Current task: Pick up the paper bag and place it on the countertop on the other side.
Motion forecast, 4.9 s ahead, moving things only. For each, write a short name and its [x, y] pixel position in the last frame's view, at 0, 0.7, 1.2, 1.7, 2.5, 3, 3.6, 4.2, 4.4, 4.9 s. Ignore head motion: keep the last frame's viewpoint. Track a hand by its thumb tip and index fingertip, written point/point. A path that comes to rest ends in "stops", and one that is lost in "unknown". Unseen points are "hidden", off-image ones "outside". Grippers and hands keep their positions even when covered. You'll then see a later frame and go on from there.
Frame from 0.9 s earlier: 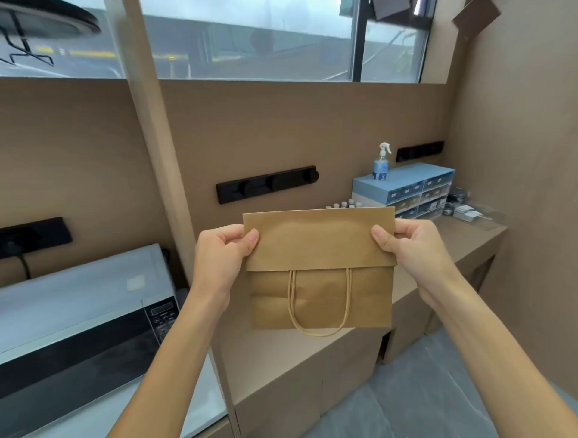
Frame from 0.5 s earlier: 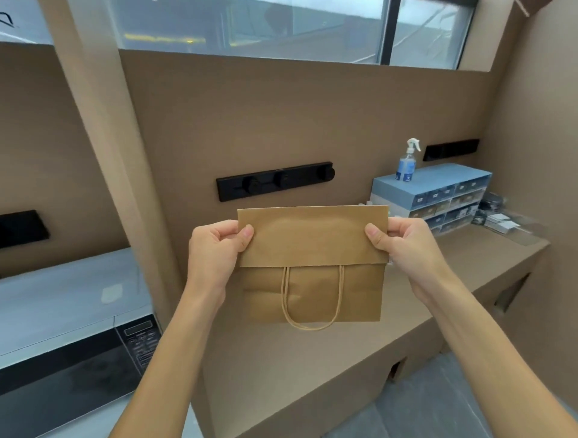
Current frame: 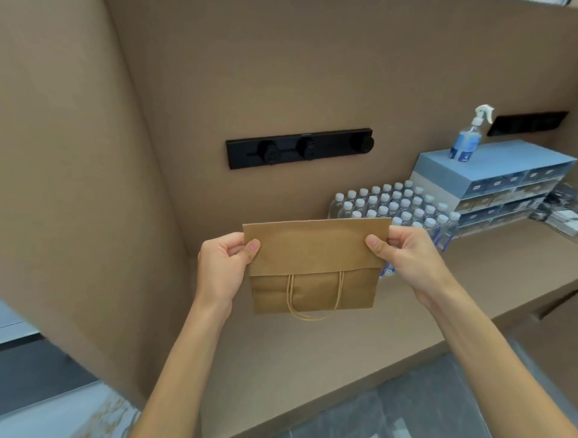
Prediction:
brown paper bag: [315, 266] [304, 305] [299, 317] [298, 316] [295, 320] stops
left hand: [255, 242]/[265, 235] [269, 309]/[264, 315] [264, 326]/[268, 324] [287, 306]/[284, 309] [278, 333]/[277, 326] [255, 342]/[270, 324] [249, 327]/[263, 323] [244, 329]/[262, 313] [241, 327]/[261, 306] [254, 315]/[262, 311]
right hand: [368, 239]/[359, 231] [329, 290]/[327, 288] [322, 308]/[331, 303] [299, 302]/[299, 303] [294, 302]/[311, 309] [304, 303]/[317, 309] [313, 297]/[326, 300] [320, 294]/[324, 298] [335, 290]/[326, 295] [340, 297]/[315, 291]

